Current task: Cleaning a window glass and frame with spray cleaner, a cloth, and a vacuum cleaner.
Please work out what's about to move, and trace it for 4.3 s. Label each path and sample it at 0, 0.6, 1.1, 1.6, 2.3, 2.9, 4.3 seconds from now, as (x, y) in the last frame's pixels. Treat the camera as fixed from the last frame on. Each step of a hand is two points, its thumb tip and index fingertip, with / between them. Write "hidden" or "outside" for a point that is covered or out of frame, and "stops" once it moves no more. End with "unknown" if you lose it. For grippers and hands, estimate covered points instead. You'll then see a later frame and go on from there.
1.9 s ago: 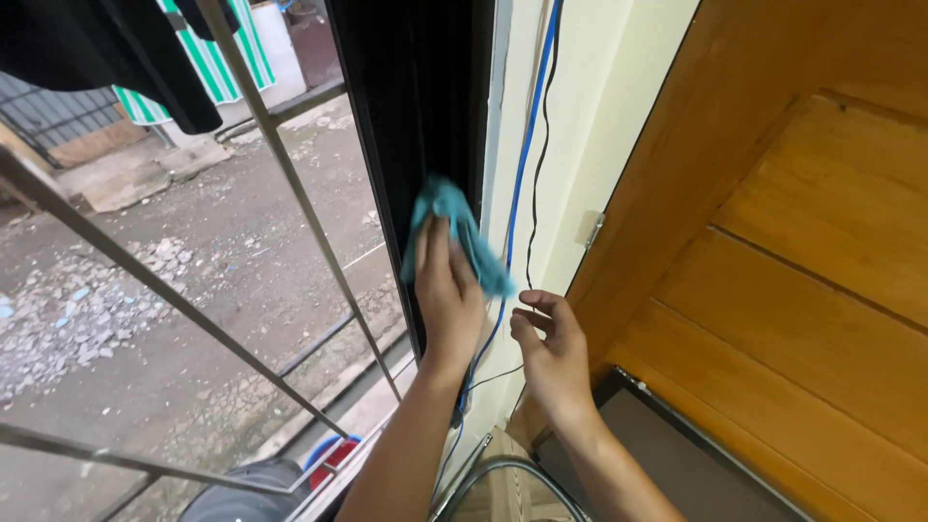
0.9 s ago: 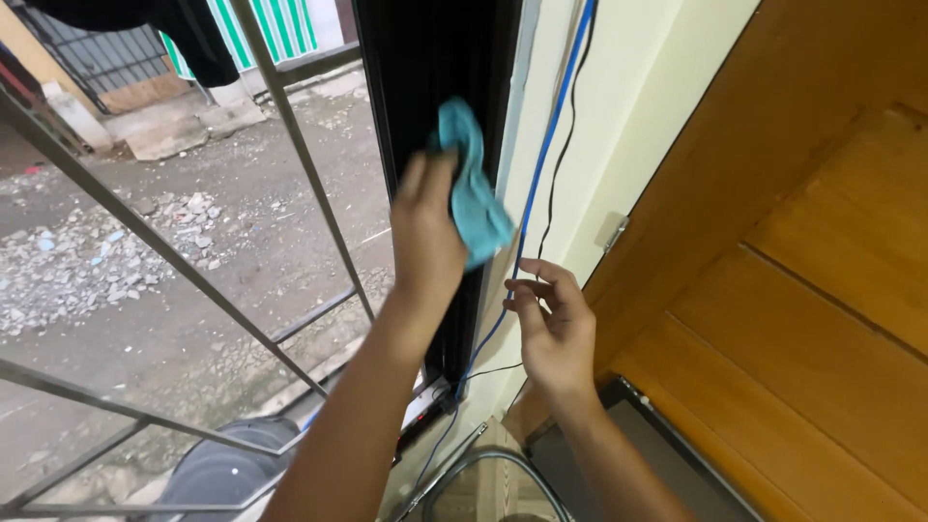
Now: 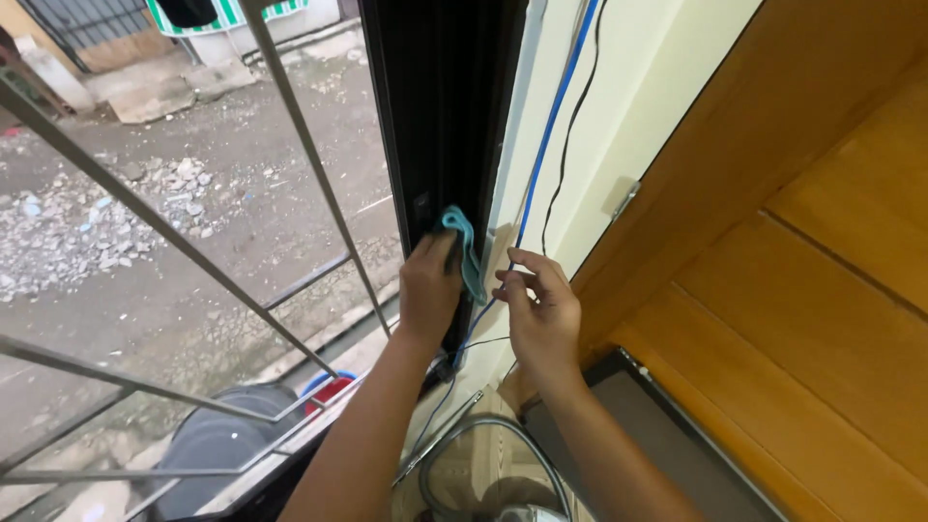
teal cloth: (464, 249) (476, 153) (475, 257) (471, 225) (522, 231) (520, 247) (491, 265)
blue cable: (538, 162) (554, 141) (564, 133) (558, 136) (562, 156) stops
left hand: (456, 251)/(456, 226) (471, 163)/(468, 133) (468, 257)/(468, 238) (459, 226)/(461, 208) (500, 237)/(501, 215) (512, 235)/(499, 226) (485, 256)/(479, 246)
right hand: (509, 280)/(507, 261) (513, 283)/(511, 264) (515, 288)/(511, 268) (524, 300)/(520, 281) (536, 338)/(533, 321) (529, 330)/(525, 313) (526, 311)/(518, 299)

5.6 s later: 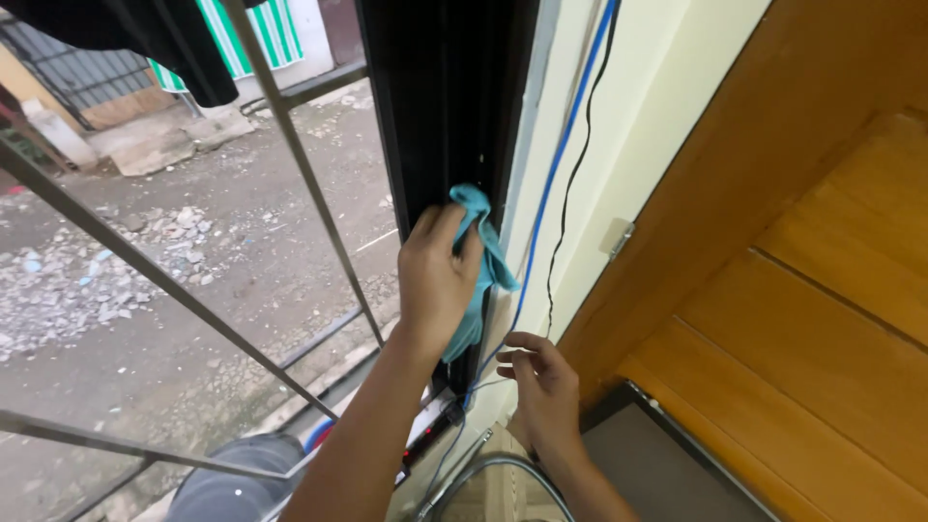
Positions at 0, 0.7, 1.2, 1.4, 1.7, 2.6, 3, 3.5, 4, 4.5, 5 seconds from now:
teal cloth: (481, 254) (473, 239) (482, 123) (475, 196) (466, 312) (502, 213) (490, 236) (483, 286) (453, 243) (450, 308) (461, 321)
left hand: (473, 222)/(470, 204) (462, 198)/(456, 189) (470, 104)/(458, 76) (469, 186)/(461, 153) (458, 293)/(457, 277) (446, 275)/(450, 266) (437, 286)/(441, 276) (482, 336)/(474, 294) (431, 251)/(439, 206) (425, 249)/(452, 192) (435, 258)/(463, 195)
right hand: (517, 356)/(507, 343) (507, 372)/(498, 357) (511, 366)/(502, 352) (513, 367)/(502, 354) (500, 369)/(494, 356) (510, 247)/(533, 215) (497, 253)/(526, 234) (489, 294)/(511, 269) (450, 273)/(465, 236) (466, 301)/(463, 275) (480, 326)/(475, 297)

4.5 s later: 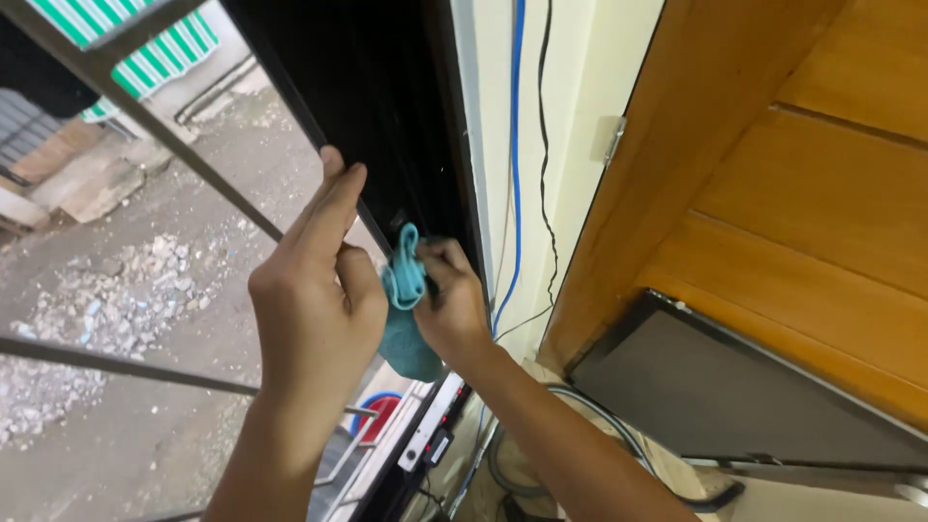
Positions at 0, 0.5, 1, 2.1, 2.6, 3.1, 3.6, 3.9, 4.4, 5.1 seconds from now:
teal cloth: (405, 290) (426, 297) (459, 255) (456, 212) (437, 206) (433, 321) (437, 346) (429, 303) (421, 328) (500, 298)
white power strip with black adapters: (432, 422) (432, 422) (432, 422) (432, 422) (432, 422) (432, 422) (432, 422) (432, 422) (405, 346) (427, 356)
left hand: (337, 241)/(350, 167) (358, 246)/(369, 167) (451, 280)/(441, 265) (468, 229)/(455, 218) (442, 234)/(433, 220) (410, 319)/(414, 297) (432, 354)/(429, 351) (402, 368)/(393, 352) (385, 406)/(374, 380) (415, 418)/(403, 387)
right hand: (421, 278)/(412, 251) (448, 298)/(435, 269) (474, 267)/(475, 233) (557, 326)/(536, 310) (492, 317)/(476, 298) (456, 322)/(460, 300) (448, 355)/(446, 331) (446, 309)/(435, 288) (438, 333)/(423, 324) (445, 308)/(442, 306)

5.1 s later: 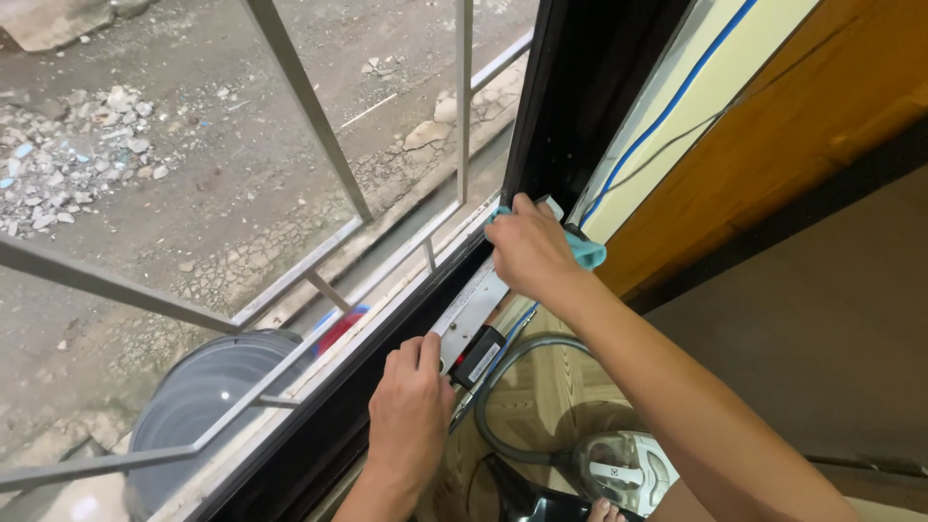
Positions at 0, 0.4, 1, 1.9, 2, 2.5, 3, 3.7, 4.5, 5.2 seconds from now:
teal cloth: (577, 249) (507, 218) (547, 235) (542, 211) (550, 226) (465, 284) (556, 348) (548, 343) (569, 324) (566, 324)
white power strip with black adapters: (476, 304) (480, 303) (471, 311) (469, 306) (465, 310) (496, 262) (522, 268) (522, 257) (466, 307) (472, 299)
left hand: (443, 383)/(434, 339) (445, 387)/(435, 345) (445, 381)/(435, 335) (440, 382)/(427, 339) (442, 379)/(429, 338) (433, 376)/(417, 346) (458, 360)/(456, 298) (502, 285)/(485, 270) (447, 332)/(430, 303) (456, 329)/(444, 302)
right hand: (500, 250)/(496, 247) (507, 253)/(502, 251) (480, 273)/(464, 266) (495, 251)/(495, 251) (488, 253)/(494, 257) (422, 324)/(411, 321) (561, 311)/(538, 272) (545, 309)/(529, 282) (549, 286)/(571, 234) (535, 304)/(553, 230)

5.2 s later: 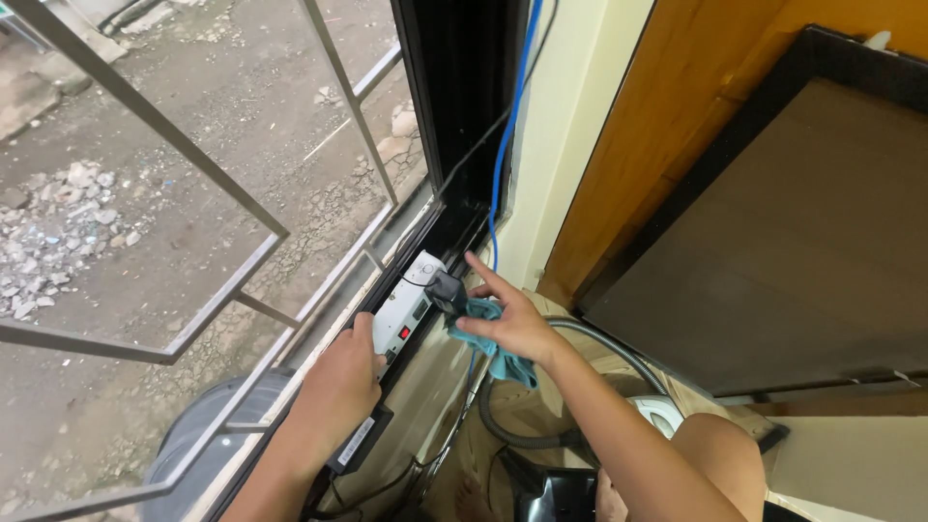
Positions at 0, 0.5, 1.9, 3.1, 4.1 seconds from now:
teal cloth: (493, 342) (487, 338) (473, 260) (482, 213) (478, 213)
white power strip with black adapters: (384, 334) (380, 340) (434, 302) (395, 405) (395, 405)
left hand: (381, 364)/(368, 339) (370, 366)/(374, 351) (411, 333)/(426, 301) (456, 243)/(444, 196) (451, 245)/(447, 192)
right hand: (460, 327)/(470, 254) (453, 318)/(459, 279) (482, 295)/(452, 275) (476, 234)/(477, 205) (479, 240)/(486, 206)

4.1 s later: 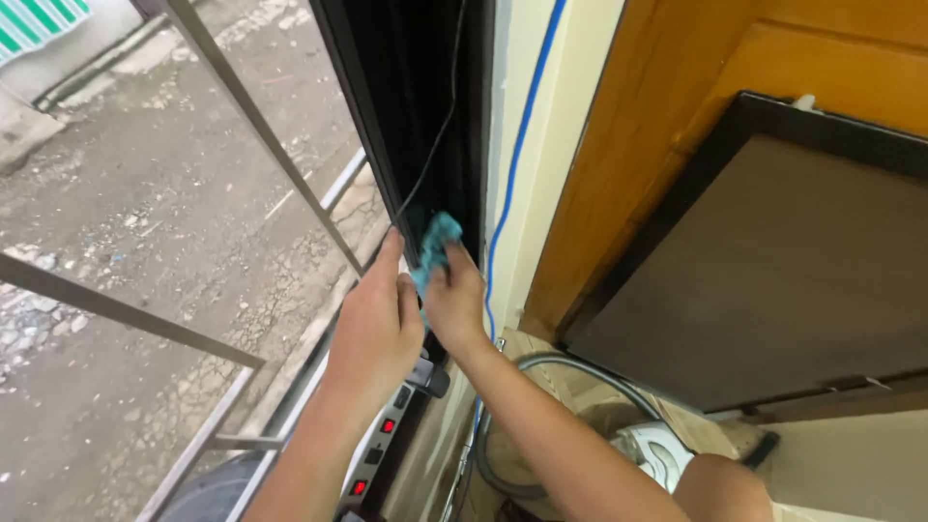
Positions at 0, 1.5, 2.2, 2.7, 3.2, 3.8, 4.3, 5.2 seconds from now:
teal cloth: (436, 244) (475, 250) (450, 108) outside outside (423, 165) (477, 282) (489, 307)
thin black cable: (441, 133) (410, 76) (519, 9) (491, 11) outside (207, 130) (332, 109) (477, 141)
left hand: (406, 285)/(394, 232) (339, 257)/(304, 174) (241, 268)/(272, 169) (251, 270)/(251, 165) (253, 309)/(255, 192) (251, 310)/(216, 200) (425, 301)/(392, 218) (480, 270)/(487, 236)
right hand: (441, 270)/(443, 236) (459, 281)/(451, 251) (428, 189)/(421, 116) (366, 65)/outside outside (403, 233)/(385, 185) (463, 320)/(450, 283) (486, 333)/(484, 304)

